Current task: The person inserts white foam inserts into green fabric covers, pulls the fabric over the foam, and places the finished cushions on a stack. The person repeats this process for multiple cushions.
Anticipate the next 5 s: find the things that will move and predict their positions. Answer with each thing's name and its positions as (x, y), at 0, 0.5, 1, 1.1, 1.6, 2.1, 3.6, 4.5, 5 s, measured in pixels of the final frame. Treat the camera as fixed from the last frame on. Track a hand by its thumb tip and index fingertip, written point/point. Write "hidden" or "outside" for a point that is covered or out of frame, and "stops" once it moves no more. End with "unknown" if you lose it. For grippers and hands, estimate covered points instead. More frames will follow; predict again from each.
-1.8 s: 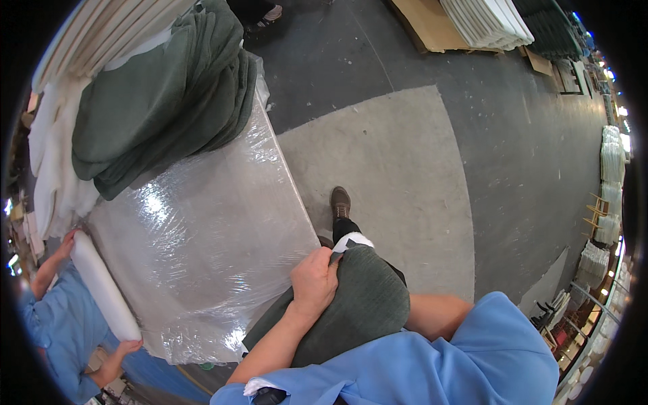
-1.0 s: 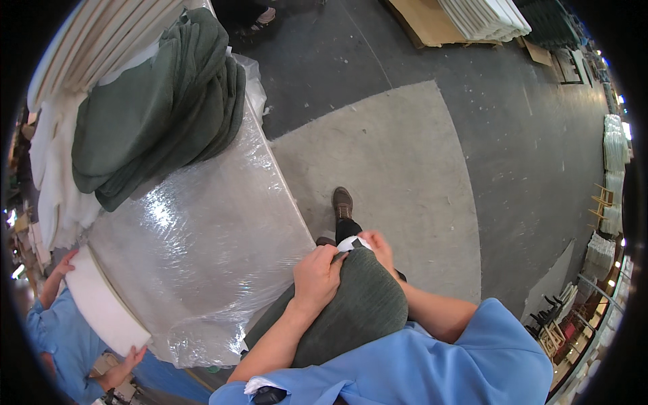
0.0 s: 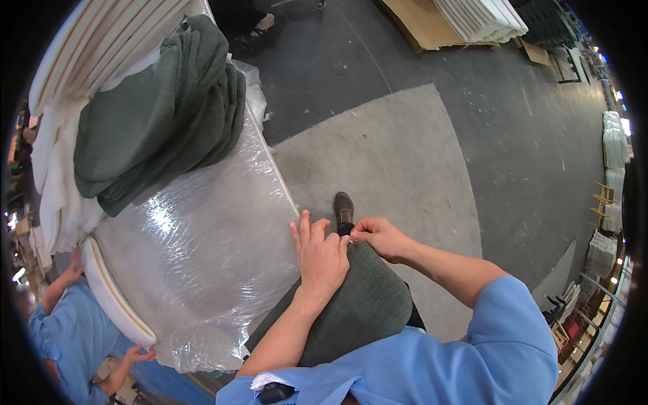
green fabric cushion with foam insert: (347, 307) (348, 312) (346, 313) (346, 313) (349, 312) (344, 312) (258, 352) (308, 317) (313, 315)
left hand: (346, 239)/(337, 243) (338, 248)/(329, 249) (339, 252)/(329, 254) (339, 251)/(329, 251) (339, 245)/(332, 245) (334, 253)/(327, 252) (253, 381)/(222, 351) (358, 263)/(348, 254) (357, 259)/(350, 258)
right hand: (350, 234)/(353, 240) (336, 252)/(334, 260) (353, 241)/(357, 252) (352, 254)/(363, 253) (343, 252)/(346, 265) (361, 231)/(362, 253) (315, 292)/(315, 261) (349, 264)/(336, 268) (352, 257)/(340, 263)

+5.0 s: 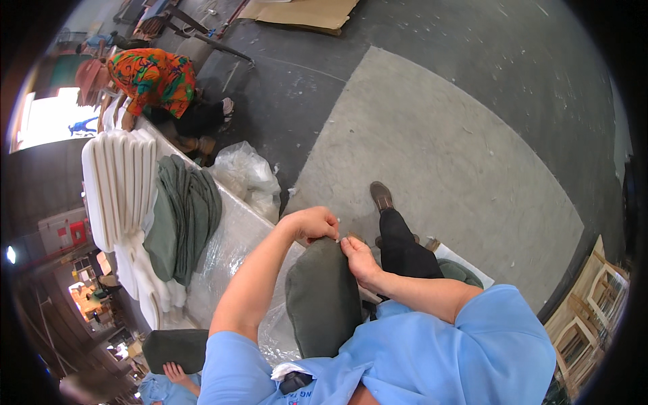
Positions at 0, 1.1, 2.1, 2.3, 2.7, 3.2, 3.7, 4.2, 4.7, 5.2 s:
green fabric cushion with foam insert: (323, 297) (370, 271) (370, 274) (377, 273) (372, 275) (366, 274) (366, 276) (341, 300) (342, 298) (332, 299)
left hand: (336, 237)/(331, 240) (342, 206)/(344, 214) (341, 234)/(339, 235) (339, 235)/(338, 236) (336, 237)/(334, 240) (337, 227)/(336, 232) (303, 237)/(295, 231) (308, 305)/(305, 309) (304, 309)/(313, 311) (305, 309)/(311, 314)
right hand: (341, 238)/(333, 248) (349, 222)/(347, 227) (343, 242)/(343, 241) (346, 238)/(345, 234) (348, 216)/(350, 221) (351, 223)/(375, 228) (333, 226)/(353, 225) (306, 274)/(303, 251) (287, 268)/(294, 256) (285, 271)/(290, 262)

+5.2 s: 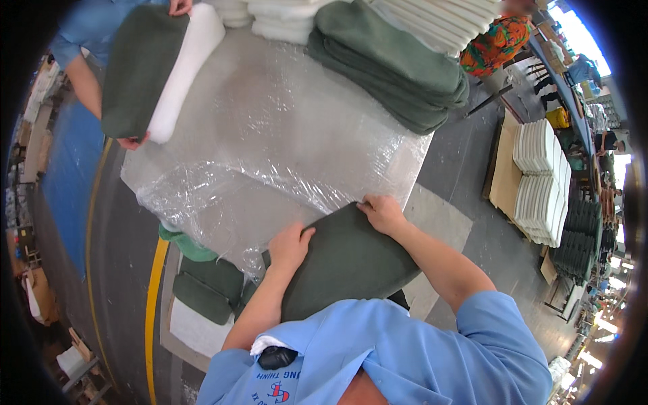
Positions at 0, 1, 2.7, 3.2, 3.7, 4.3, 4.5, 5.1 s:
green fabric cushion with foam insert: (342, 261) (341, 261) (356, 279) (353, 272) (360, 275) (363, 279) (352, 271) (312, 246)
left hand: (312, 228)/(301, 233) (267, 276)/(265, 273) (303, 256)/(298, 260) (304, 323)/(280, 317) (295, 304)/(291, 317) (281, 295)/(299, 302) (253, 280)/(269, 286) (188, 160)/(235, 156)
right hand: (359, 203)/(365, 205) (415, 245)/(409, 240) (336, 229)/(342, 223) (406, 222)/(416, 199) (393, 218)/(411, 213) (392, 206)/(400, 214) (400, 194)/(403, 202) (357, 264)/(359, 257)

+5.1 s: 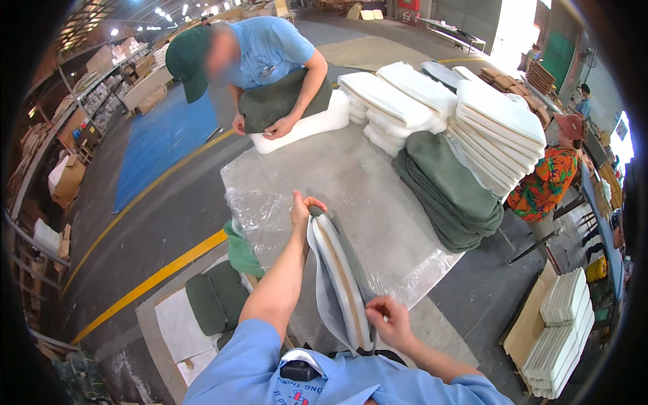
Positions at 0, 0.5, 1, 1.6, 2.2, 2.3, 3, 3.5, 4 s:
green fabric cushion with foam insert: (340, 283) (362, 275) (368, 270) (376, 269) (353, 280) (352, 282) (382, 287) (388, 283) (390, 284)
left hand: (294, 188)/(323, 205) (316, 183)/(346, 183) (389, 166)/(394, 196) (359, 184)/(371, 198) (278, 304)/(276, 287) (294, 336)/(287, 313) (393, 231)/(389, 206) (407, 214)/(408, 211) (400, 214)/(402, 221)
right hand: (365, 310)/(369, 305) (348, 211)/(340, 201) (354, 208)/(352, 205) (377, 212)/(372, 207) (442, 255)/(417, 258) (435, 229)/(410, 237) (399, 229)/(402, 221) (407, 221)/(409, 228) (396, 239)/(403, 240)

